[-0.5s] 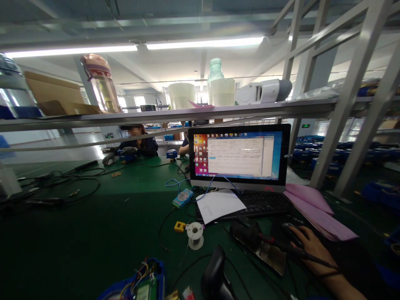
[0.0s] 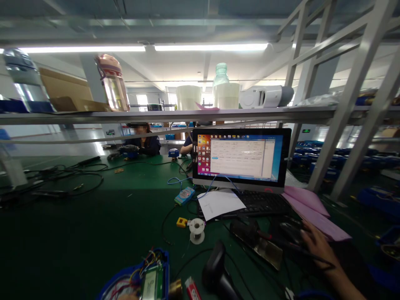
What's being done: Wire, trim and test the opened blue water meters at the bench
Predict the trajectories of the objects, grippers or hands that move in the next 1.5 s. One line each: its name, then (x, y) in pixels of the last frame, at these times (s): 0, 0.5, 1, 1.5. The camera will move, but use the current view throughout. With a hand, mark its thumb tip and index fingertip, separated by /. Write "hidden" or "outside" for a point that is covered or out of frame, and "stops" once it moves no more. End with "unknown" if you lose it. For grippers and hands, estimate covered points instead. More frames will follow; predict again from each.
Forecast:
right hand: (306, 234)/(304, 222) outside outside outside

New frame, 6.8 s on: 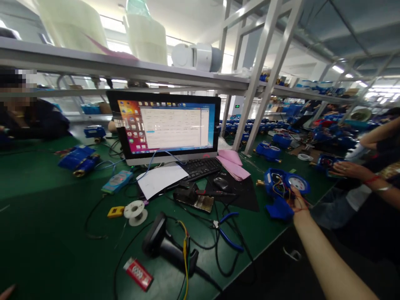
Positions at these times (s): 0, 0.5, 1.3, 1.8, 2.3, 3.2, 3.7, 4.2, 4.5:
blue water meter with brass fittings: (285, 184) (190, 216) outside outside outside outside outside outside outside
blue plastic meter cover: (279, 209) (222, 298) outside outside outside outside (57, 298) (57, 298) (83, 266)
right hand: (293, 186)/(286, 185) (179, 221)/(174, 222) (41, 281)/(56, 299) outside/(31, 294) outside (30, 277)/(29, 275) (105, 278)/(101, 283) outside (75, 273)/(76, 273)

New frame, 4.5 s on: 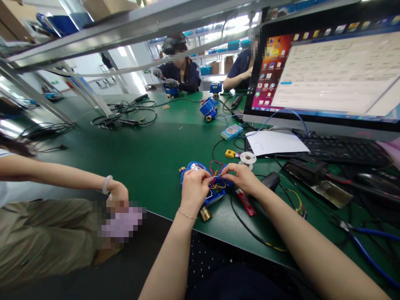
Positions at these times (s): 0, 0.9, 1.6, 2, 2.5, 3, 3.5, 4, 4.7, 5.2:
red lighter: (246, 203) (246, 203) (244, 194) (238, 192) (234, 194) stops
left hand: (210, 178)/(212, 180) (214, 180)/(215, 183) (216, 181)/(215, 184) (217, 181)/(216, 184) stops
right hand: (222, 176)/(221, 177) (229, 176)/(225, 172) (239, 197)/(240, 201) (235, 178)/(236, 196) (228, 185)/(233, 198) (228, 184)/(233, 197) (228, 184)/(233, 197) (228, 184)/(233, 197) (230, 184)/(235, 197) (231, 183)/(236, 197)

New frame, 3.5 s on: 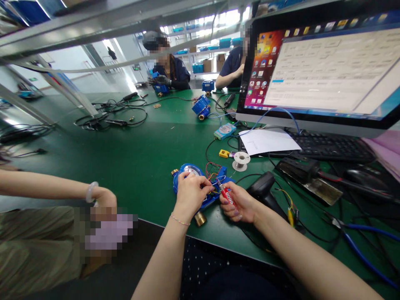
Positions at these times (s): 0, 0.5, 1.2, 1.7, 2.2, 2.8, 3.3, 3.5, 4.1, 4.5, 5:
right hand: (222, 186)/(227, 200) (222, 186)/(227, 200) (225, 186)/(230, 200) (225, 185)/(230, 200) (227, 183)/(231, 200) (226, 186)/(231, 199) (224, 187)/(229, 200) (222, 187)/(226, 202) (224, 184)/(226, 202) (226, 183)/(226, 201) (228, 180)/(230, 197)

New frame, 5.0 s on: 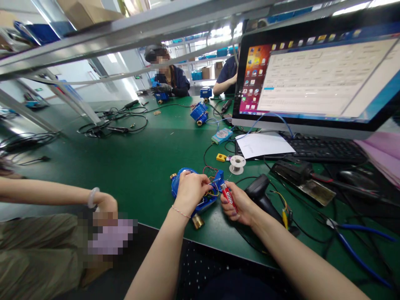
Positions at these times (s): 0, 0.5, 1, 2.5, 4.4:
blue water meter with brass fittings: (194, 190) (193, 190) (193, 190) (178, 199) (183, 188)
blue plastic meter cover: (219, 179) (219, 179) (220, 185) (185, 194) hidden
red lighter: (228, 197) (229, 194) (225, 181) (228, 225) hidden
left hand: (212, 186)/(209, 186) (213, 184)/(210, 184) (210, 182)/(210, 185) (162, 204)/(171, 192) (122, 178)/(119, 188)
right hand: (224, 183)/(226, 199) (225, 178)/(225, 197) (220, 181)/(215, 182) (182, 182)/(184, 176) (149, 210)/(147, 213)

